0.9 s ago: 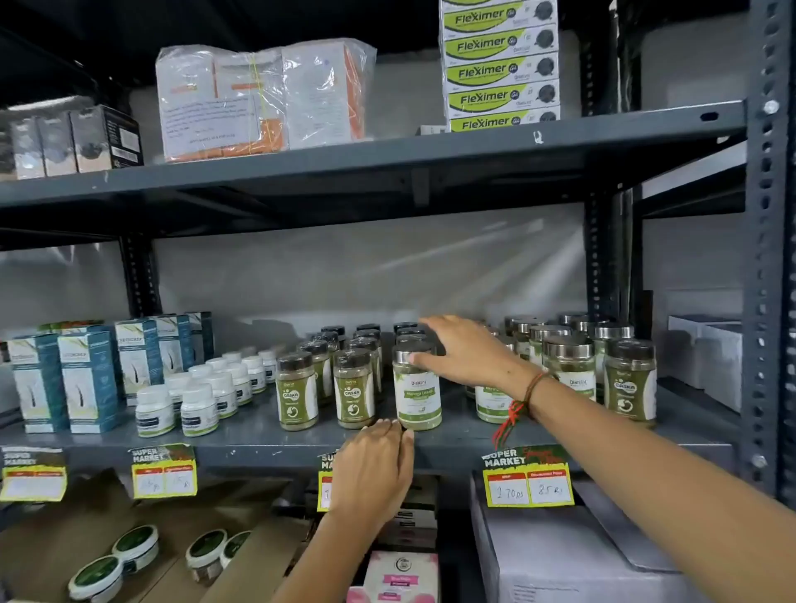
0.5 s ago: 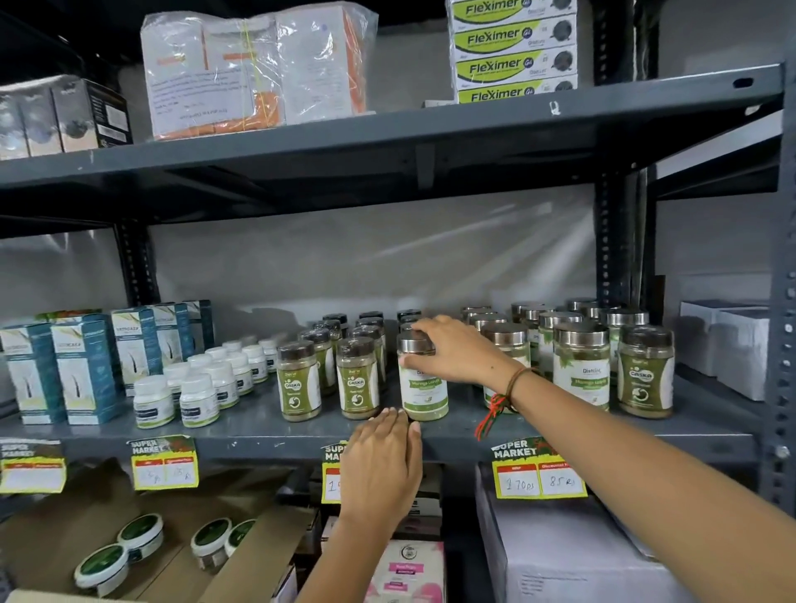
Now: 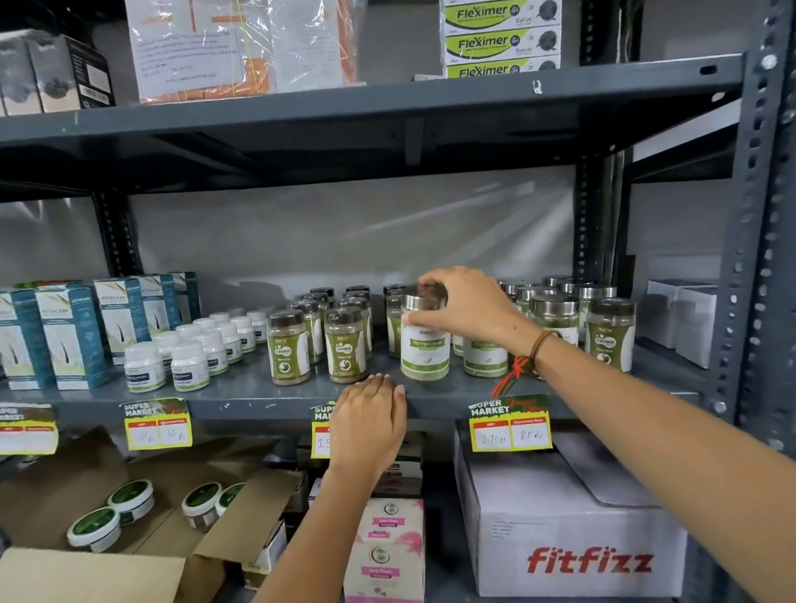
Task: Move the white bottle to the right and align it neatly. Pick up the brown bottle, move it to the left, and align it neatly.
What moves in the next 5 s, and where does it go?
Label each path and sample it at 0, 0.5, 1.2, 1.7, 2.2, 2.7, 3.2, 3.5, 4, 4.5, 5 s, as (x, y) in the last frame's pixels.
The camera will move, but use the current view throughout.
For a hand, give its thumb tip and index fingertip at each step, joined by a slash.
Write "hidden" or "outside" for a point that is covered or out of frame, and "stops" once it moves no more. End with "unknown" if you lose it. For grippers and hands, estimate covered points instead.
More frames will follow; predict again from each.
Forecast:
white-labelled jar with silver lid: (425, 338) (588, 330) (672, 342) (664, 345) stops
brown jar with olive label and dark lid: (609, 337) (609, 337) (609, 337) (609, 337) (606, 333) (605, 332) (572, 239) (461, 271) (414, 340) (404, 341) (405, 342)
right hand: (401, 315)/(421, 291) (552, 300)/(576, 279) (625, 315)/(668, 297) (623, 325)/(669, 306) (579, 325)/(598, 288) (581, 322)/(597, 295) (547, 245)/(562, 205) (451, 263)/(458, 230) (402, 334)/(402, 300) (392, 332)/(391, 301) (401, 303)/(409, 277)

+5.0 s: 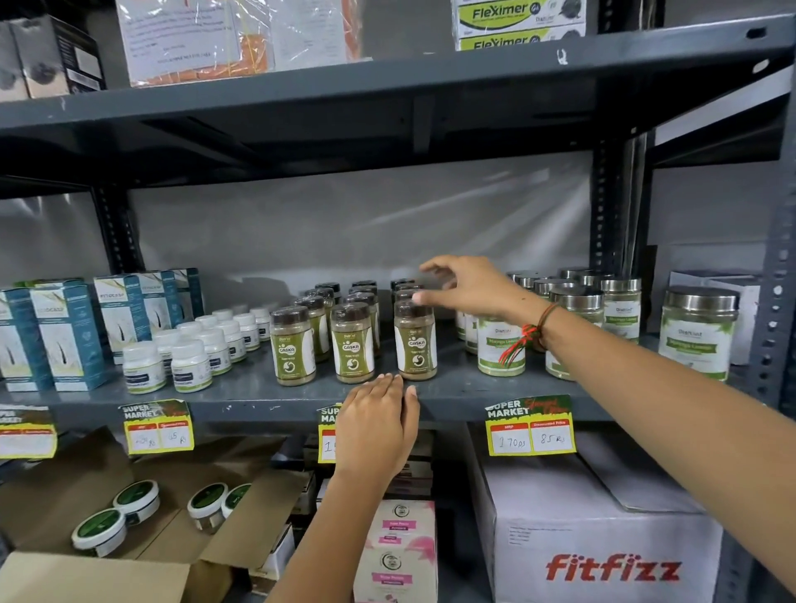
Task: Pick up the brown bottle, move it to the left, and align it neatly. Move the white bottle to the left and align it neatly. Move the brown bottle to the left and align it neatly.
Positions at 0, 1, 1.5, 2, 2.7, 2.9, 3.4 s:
white-labelled jar with silver lid: (696, 336) (702, 343) (665, 335) stops
right hand: (412, 298)/(419, 270) (664, 318)/(686, 293) (637, 324)/(641, 286) (600, 294)/(608, 262) (563, 325)/(571, 283) (521, 299)/(531, 252) (404, 335)/(403, 286)

